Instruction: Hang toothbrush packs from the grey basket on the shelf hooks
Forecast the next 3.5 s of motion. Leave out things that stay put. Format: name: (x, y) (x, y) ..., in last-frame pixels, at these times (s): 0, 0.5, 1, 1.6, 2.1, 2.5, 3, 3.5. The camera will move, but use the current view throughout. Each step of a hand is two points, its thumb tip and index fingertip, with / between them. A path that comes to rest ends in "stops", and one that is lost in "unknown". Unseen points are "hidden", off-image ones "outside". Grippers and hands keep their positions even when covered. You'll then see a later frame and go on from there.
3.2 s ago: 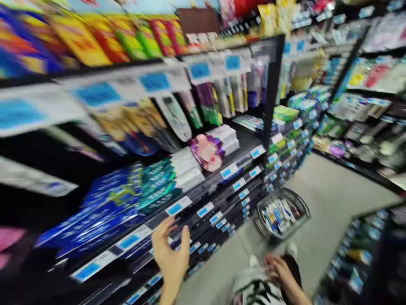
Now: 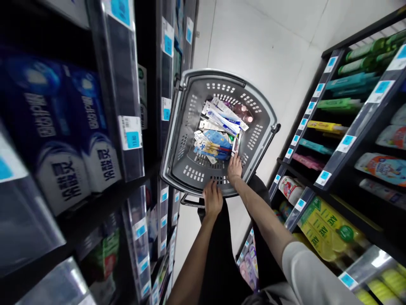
white and yellow single toothbrush pack: (237, 144) (233, 179) (220, 240) hidden hidden hidden hidden hidden
left hand: (219, 188)/(219, 180) (221, 196)/(216, 183) (212, 228)/(213, 210) unknown
right hand: (232, 166)/(232, 156) (232, 189)/(227, 175) (236, 301)/(231, 289) unknown

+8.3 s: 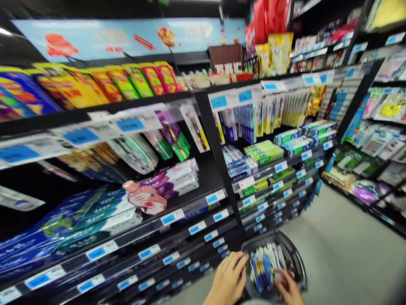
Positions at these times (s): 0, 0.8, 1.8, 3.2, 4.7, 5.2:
gold and blue twin toothbrush pack: hidden hidden (270, 253) (271, 273) (259, 246) (254, 237)
left hand: (243, 270)/(253, 255) (236, 270)/(240, 266) (255, 264)/(258, 265) (266, 287)/(270, 288) (254, 212)/(253, 210) (237, 207)/(237, 203)
right hand: (273, 278)/(272, 271) (282, 286)/(282, 280) outside/(288, 304) (268, 299)/(279, 297) unknown

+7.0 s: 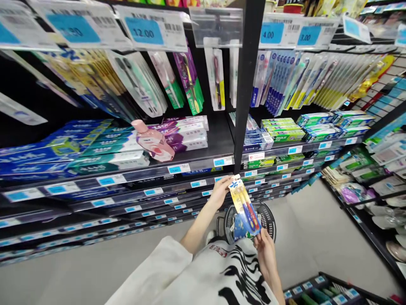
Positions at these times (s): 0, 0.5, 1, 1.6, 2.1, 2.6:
gold and blue twin toothbrush pack: (244, 206) (243, 212) (164, 209) (67, 186) outside outside
left hand: (234, 179)/(234, 176) (231, 185)/(231, 186) (157, 187)/(166, 182) (20, 143)/(26, 137) outside outside

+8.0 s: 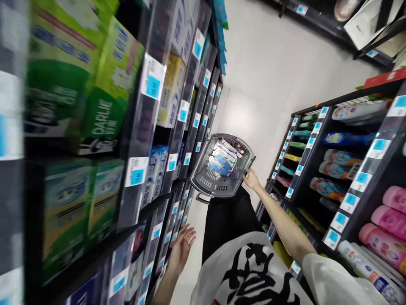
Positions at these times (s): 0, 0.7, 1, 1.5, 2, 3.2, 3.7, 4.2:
white and blue single toothbrush pack: (227, 149) (227, 149) (225, 148) (227, 149) (217, 183) outside hidden hidden
left hand: (187, 231)/(189, 226) (221, 158)/(222, 157) (225, 160)/(226, 157) (219, 183)/(222, 180) (222, 192)/(225, 192) (215, 290)/(215, 256) unknown
right hand: (243, 176)/(243, 172) (232, 158)/(231, 158) (233, 155)/(232, 154) (234, 159)/(233, 158) (225, 199)/(225, 198) unknown

